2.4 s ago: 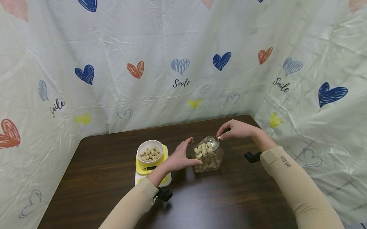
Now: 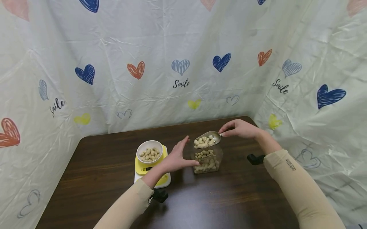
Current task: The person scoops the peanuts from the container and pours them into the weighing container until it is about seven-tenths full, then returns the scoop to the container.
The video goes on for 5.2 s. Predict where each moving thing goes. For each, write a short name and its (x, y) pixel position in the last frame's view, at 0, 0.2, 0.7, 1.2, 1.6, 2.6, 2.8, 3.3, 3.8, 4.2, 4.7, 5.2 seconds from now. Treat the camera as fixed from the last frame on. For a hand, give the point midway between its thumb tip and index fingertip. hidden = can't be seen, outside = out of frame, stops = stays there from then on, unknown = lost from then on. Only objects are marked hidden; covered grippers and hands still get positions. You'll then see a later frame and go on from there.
metal scoop: (210, 138) (209, 138) (203, 136) (191, 136) (180, 136) (165, 138) (166, 137) (166, 137) (176, 132) (197, 126) (210, 136) (205, 151)
scoopful of peanuts: (204, 142) (203, 141) (196, 140) (185, 139) (173, 139) (159, 143) (155, 147) hidden hidden hidden hidden hidden
left hand: (198, 149) (193, 148) (163, 148) (147, 151) (147, 152) stops
right hand: (226, 135) (225, 134) (219, 134) (207, 134) (196, 134) (180, 134) (180, 133) (182, 132) (192, 127) (214, 121) (226, 129) (217, 144)

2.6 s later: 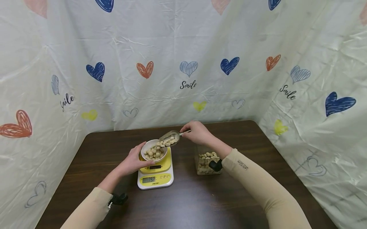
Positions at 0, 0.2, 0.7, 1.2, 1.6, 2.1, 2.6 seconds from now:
metal scoop: (171, 137) (171, 137) (172, 137) (183, 133) (203, 127) (216, 138) (210, 153)
right hand: (185, 134) (186, 133) (188, 133) (199, 128) (221, 123) (232, 132) (222, 146)

